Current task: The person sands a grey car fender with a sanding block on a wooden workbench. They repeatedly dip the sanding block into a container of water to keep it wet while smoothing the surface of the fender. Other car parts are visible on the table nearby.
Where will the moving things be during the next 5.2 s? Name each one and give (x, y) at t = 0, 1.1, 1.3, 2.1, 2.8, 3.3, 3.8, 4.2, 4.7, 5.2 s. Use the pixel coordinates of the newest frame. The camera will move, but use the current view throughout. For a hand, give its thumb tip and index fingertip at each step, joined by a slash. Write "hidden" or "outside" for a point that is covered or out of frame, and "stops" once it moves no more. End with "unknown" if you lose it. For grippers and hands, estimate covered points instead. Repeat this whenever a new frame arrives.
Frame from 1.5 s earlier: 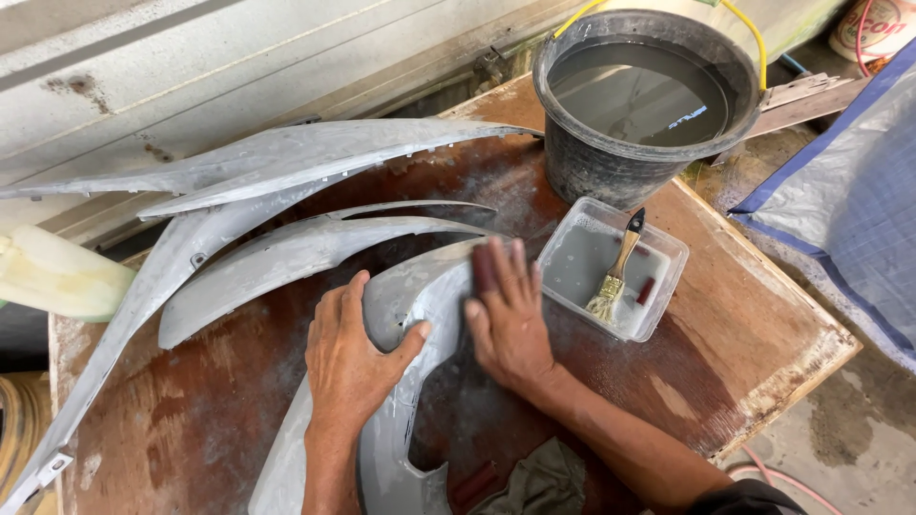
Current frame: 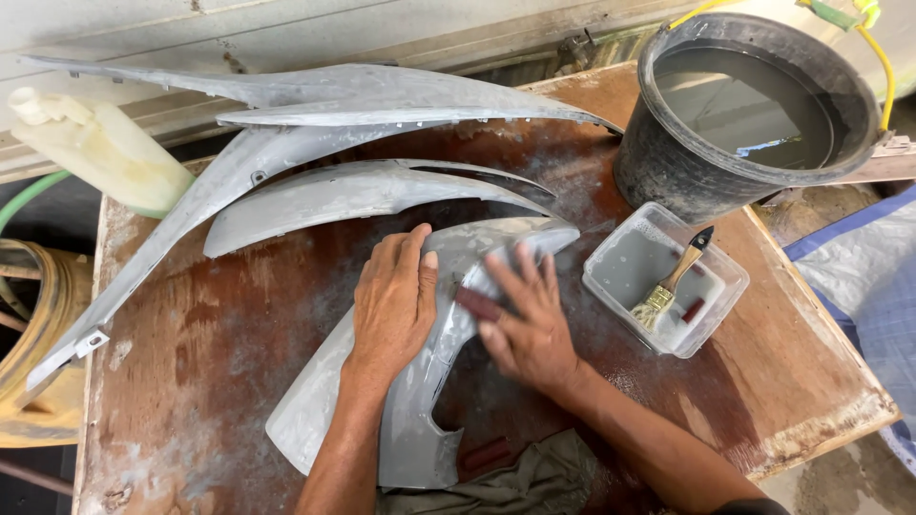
wide grey curved fender: (415, 343) (406, 362) (405, 362) (405, 363) (404, 362) (399, 357) (393, 350) (391, 350) (379, 355) (382, 355)
dark red sanding block: (479, 305) (450, 369) (453, 355) (441, 391) (451, 345) (438, 346) (420, 355) (454, 283) (449, 280) (429, 280)
left hand: (430, 254)/(427, 226) (428, 256)/(421, 229) (428, 257)/(420, 231) (423, 258)/(417, 233) (414, 261)/(411, 232) (391, 254)/(384, 287) (390, 255)/(378, 293) (385, 255)/(375, 291) (323, 250)/(395, 273) (315, 245)/(394, 259)
right hand: (481, 322)/(461, 294) (453, 388)/(438, 372) (459, 369)/(441, 338) (449, 408)/(423, 387) (455, 365)/(453, 348) (441, 367)/(445, 364) (423, 378)/(433, 372) (458, 302)/(473, 318) (450, 299)/(464, 320) (426, 299)/(430, 291)

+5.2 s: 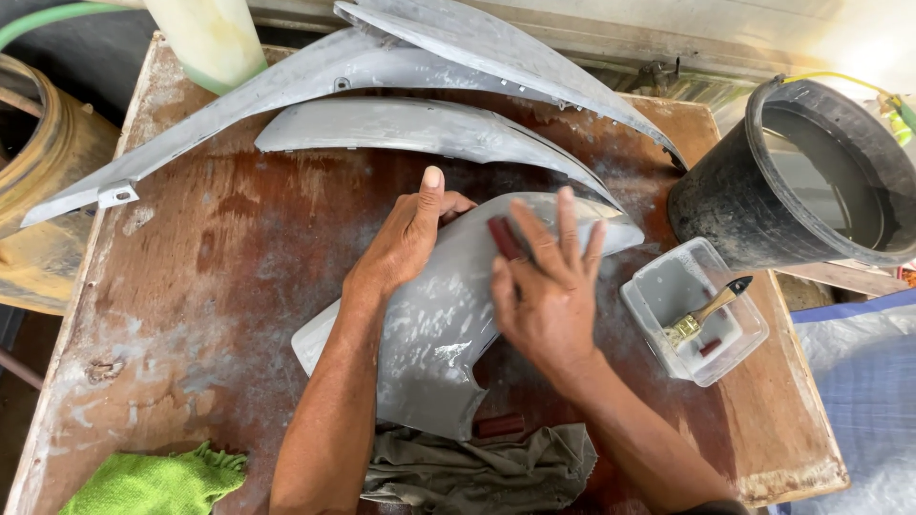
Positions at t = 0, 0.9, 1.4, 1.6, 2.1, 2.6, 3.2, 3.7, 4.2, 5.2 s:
wide grey curved fender: (447, 298) (441, 300) (442, 305) (439, 304) (439, 302) (448, 299) (465, 288) (465, 284) (483, 291) (500, 280)
dark red sanding block: (507, 240) (486, 216) (456, 234) (437, 244) (452, 234) (492, 212) (595, 196) (614, 205) (573, 232) (594, 230)
left hand: (430, 167)/(476, 210) (399, 168)/(463, 189) (399, 170)/(458, 180) (395, 168)/(456, 178) (396, 169)/(454, 178) (399, 169)/(459, 179) (393, 166)/(460, 191) (396, 165)/(459, 191) (516, 222)/(513, 182) (528, 212)/(525, 180)
right hand: (501, 257)/(500, 252) (488, 238)/(495, 248) (457, 256)/(464, 259) (438, 266)/(445, 269) (453, 257)/(460, 266) (490, 229)/(498, 242) (586, 210)/(578, 233) (608, 216)/(599, 245) (570, 248)/(563, 260) (588, 243)/(580, 235)

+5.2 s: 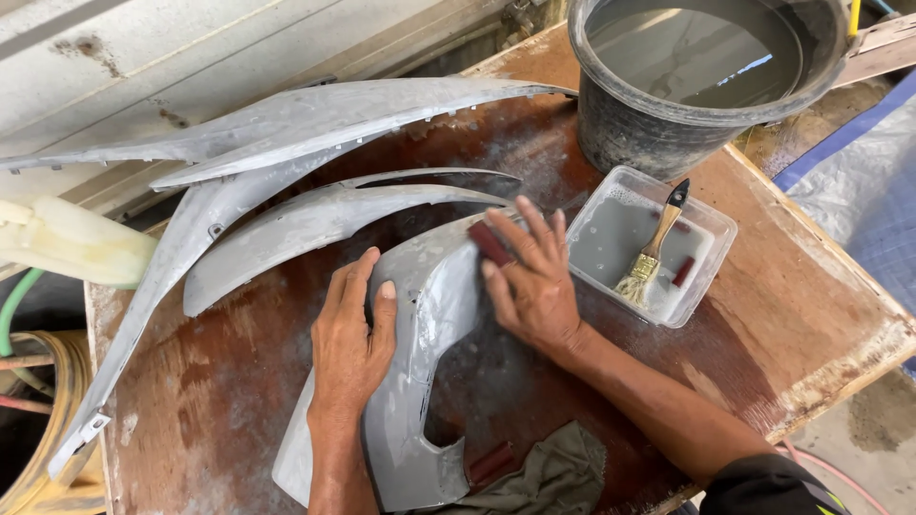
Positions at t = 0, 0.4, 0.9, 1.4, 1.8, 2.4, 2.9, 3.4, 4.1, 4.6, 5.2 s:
wide grey curved fender: (394, 360) (394, 361) (393, 364) (394, 365) (395, 366) (392, 364) (391, 364) (393, 365) (384, 375) stops
dark red sanding block: (490, 243) (528, 220) (526, 224) (528, 222) (519, 221) (469, 256) (454, 279) (438, 330) (444, 312) (438, 328) (442, 396)
left hand: (385, 285)/(377, 252) (387, 285)/(378, 252) (387, 284)/(375, 250) (388, 287)/(375, 253) (387, 287)/(376, 253) (384, 287)/(377, 254) (383, 286)/(378, 256) (377, 288)/(378, 257) (368, 289)/(375, 260) stops
right hand: (486, 262)/(481, 253) (523, 237)/(518, 240) (520, 241)/(517, 251) (522, 238)/(520, 240) (515, 237)/(511, 243) (470, 273)/(464, 263) (455, 298)/(450, 286) (440, 348)/(426, 329) (445, 328)/(433, 310) (440, 344)/(431, 330) (441, 406)/(432, 393)

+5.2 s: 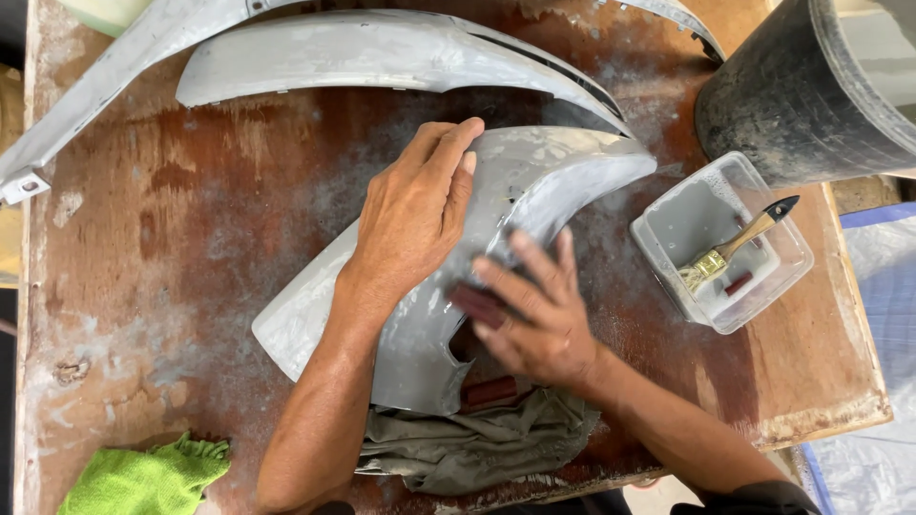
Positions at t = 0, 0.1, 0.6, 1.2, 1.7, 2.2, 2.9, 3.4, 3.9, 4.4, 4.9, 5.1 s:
dark red sanding block: (477, 305) (454, 346) (467, 333) (526, 252) (500, 288) (537, 232) (511, 261) (518, 255) (522, 247) (506, 266) (529, 232) (568, 205)
right hand: (474, 315)/(465, 297) (457, 357)/(442, 342) (474, 344)/(458, 324) (519, 267)/(506, 241) (497, 304)/(484, 285) (535, 245)/(518, 218) (509, 279)/(496, 257) (512, 267)/(496, 243) (516, 261)/(499, 235) (500, 281)/(485, 256) (524, 247)/(508, 222) (561, 225)/(548, 192)

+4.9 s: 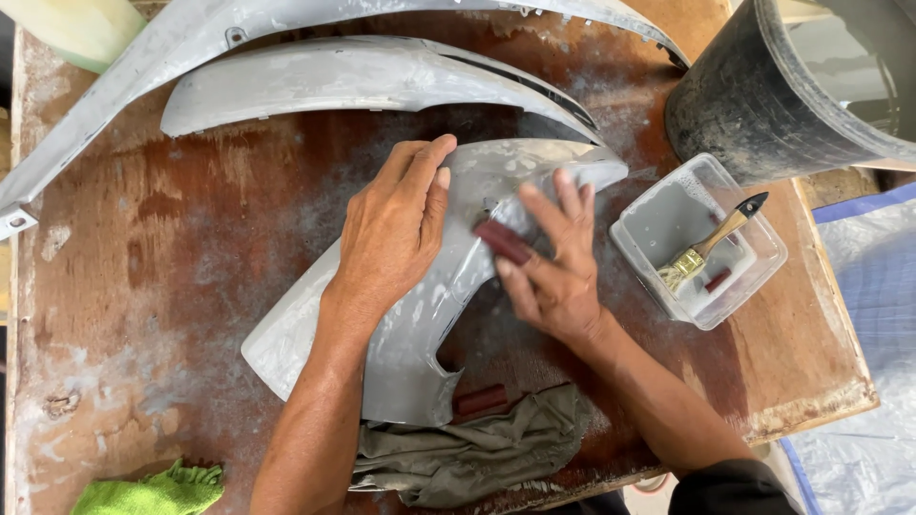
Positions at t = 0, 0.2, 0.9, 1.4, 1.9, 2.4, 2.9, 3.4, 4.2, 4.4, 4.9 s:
dark red sanding block: (504, 242) (537, 213) (651, 210) (667, 211) (674, 224) (594, 226) (446, 349) (466, 291) (463, 277) (454, 288) (437, 310)
left hand: (438, 169)/(452, 143) (444, 173)/(455, 143) (596, 309)/(599, 280) (638, 272)/(655, 231) (645, 280)/(649, 243) (506, 233)/(521, 192) (404, 208)/(387, 171) (393, 206)/(386, 176) stops
right hand: (500, 256)/(484, 234) (532, 233)/(518, 203) (641, 231)/(631, 222) (654, 226)/(665, 236) (662, 228)/(679, 251) (584, 251)/(586, 255) (450, 361)/(460, 353) (466, 305)/(455, 285) (460, 291)/(455, 274) (449, 306)/(446, 292) (436, 326)/(428, 310)

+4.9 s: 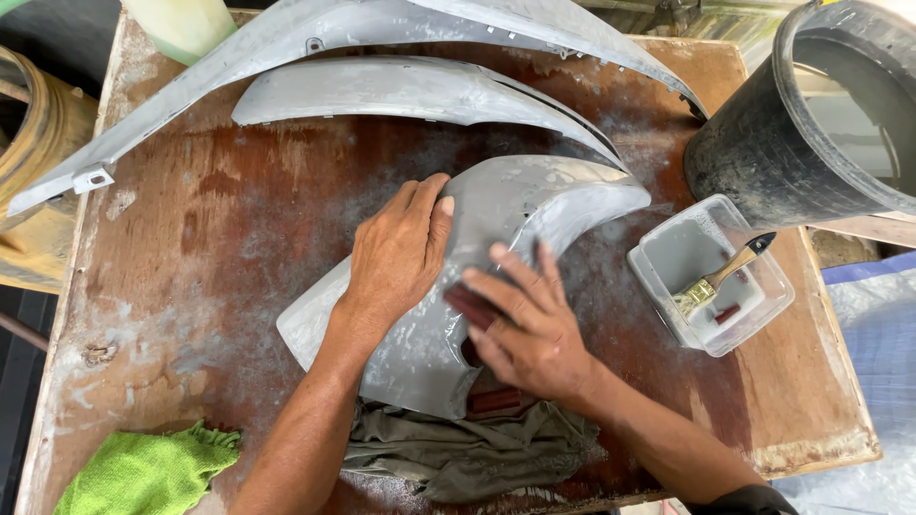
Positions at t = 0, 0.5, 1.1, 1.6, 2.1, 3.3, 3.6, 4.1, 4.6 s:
dark red sanding block: (471, 306) (462, 309) (464, 292) (493, 243) (504, 211) (448, 255) (492, 234) (492, 286) (475, 350)
left hand: (445, 201)/(444, 179) (444, 203)/(447, 179) (426, 195)/(436, 202) (420, 195)/(429, 208) (420, 199)/(429, 202) (387, 180)/(430, 197) (395, 180)/(431, 198) (403, 177)/(429, 192) (396, 143)/(395, 45)
right hand: (469, 320)/(462, 305) (459, 326)/(456, 317) (465, 306)/(463, 295) (486, 257)/(491, 258) (504, 227)/(501, 227) (449, 272)/(448, 264) (486, 253)/(489, 257) (490, 301)/(489, 296) (490, 362)/(447, 356)

